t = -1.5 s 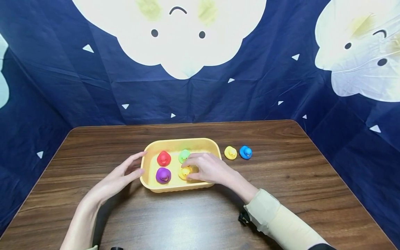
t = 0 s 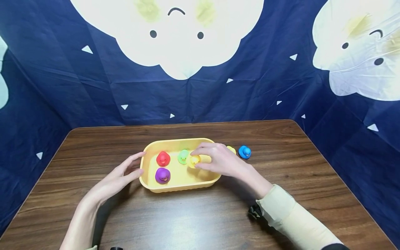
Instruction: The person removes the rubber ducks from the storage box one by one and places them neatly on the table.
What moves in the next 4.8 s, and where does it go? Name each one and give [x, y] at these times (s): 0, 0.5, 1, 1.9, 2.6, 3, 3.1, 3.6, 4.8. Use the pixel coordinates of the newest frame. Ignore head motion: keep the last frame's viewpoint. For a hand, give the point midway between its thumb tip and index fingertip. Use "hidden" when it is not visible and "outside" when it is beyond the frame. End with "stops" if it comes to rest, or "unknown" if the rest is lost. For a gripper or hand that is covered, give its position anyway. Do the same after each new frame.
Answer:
yellow rubber duck: [193, 161] [202, 156] [210, 151] [223, 146] [234, 143] [243, 141] [245, 141] [252, 143] [260, 146]
right hand: [187, 162] [195, 157] [203, 153] [219, 146] [231, 144] [240, 141] [242, 142] [249, 143] [259, 146]

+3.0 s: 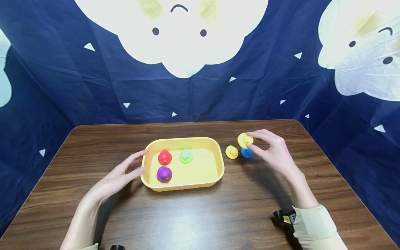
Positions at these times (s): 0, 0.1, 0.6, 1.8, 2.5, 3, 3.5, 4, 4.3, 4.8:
yellow rubber duck: [246, 140] [247, 141] [254, 142] [262, 146] [264, 149] [263, 151] stops
right hand: [243, 141] [244, 141] [252, 143] [261, 145] [262, 147] [262, 150] [260, 151] [261, 152] [260, 152] [260, 148]

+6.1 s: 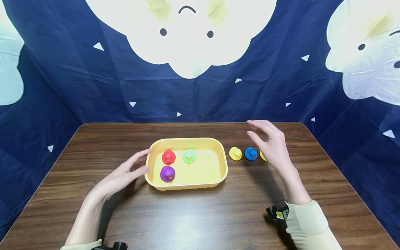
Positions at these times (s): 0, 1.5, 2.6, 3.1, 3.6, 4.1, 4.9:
right hand: [243, 127] [206, 131] [185, 144] [181, 148] [180, 152] [179, 155] [180, 157]

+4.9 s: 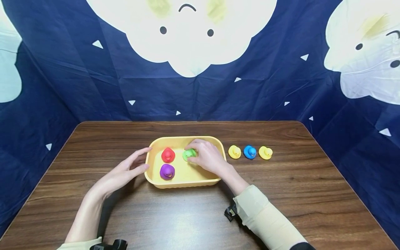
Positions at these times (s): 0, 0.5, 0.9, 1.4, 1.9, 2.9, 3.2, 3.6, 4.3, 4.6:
green rubber duck: [189, 155] [189, 155] [191, 150] [196, 148] [208, 147] [230, 146] [233, 148] [235, 149] [238, 154] [239, 157]
right hand: [180, 155] [180, 154] [182, 150] [189, 148] [201, 147] [224, 146] [228, 147] [230, 149] [234, 154] [235, 158]

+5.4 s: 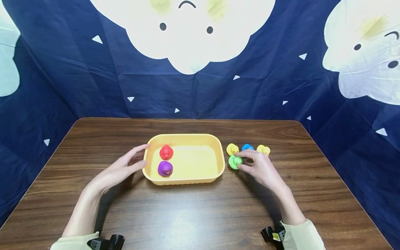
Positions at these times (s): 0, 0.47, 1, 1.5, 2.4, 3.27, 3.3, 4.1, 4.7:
right hand: [231, 162] [231, 162] [231, 163] [231, 165] [230, 166] [231, 163] [231, 163] [231, 163] [229, 153]

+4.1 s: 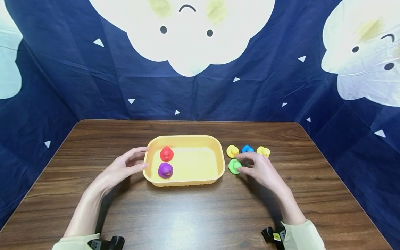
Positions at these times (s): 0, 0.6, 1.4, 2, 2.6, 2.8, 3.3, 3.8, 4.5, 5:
right hand: [231, 164] [229, 155] [211, 139] [189, 140] [173, 148] [169, 150] [162, 156] [158, 163] [157, 170] [158, 171]

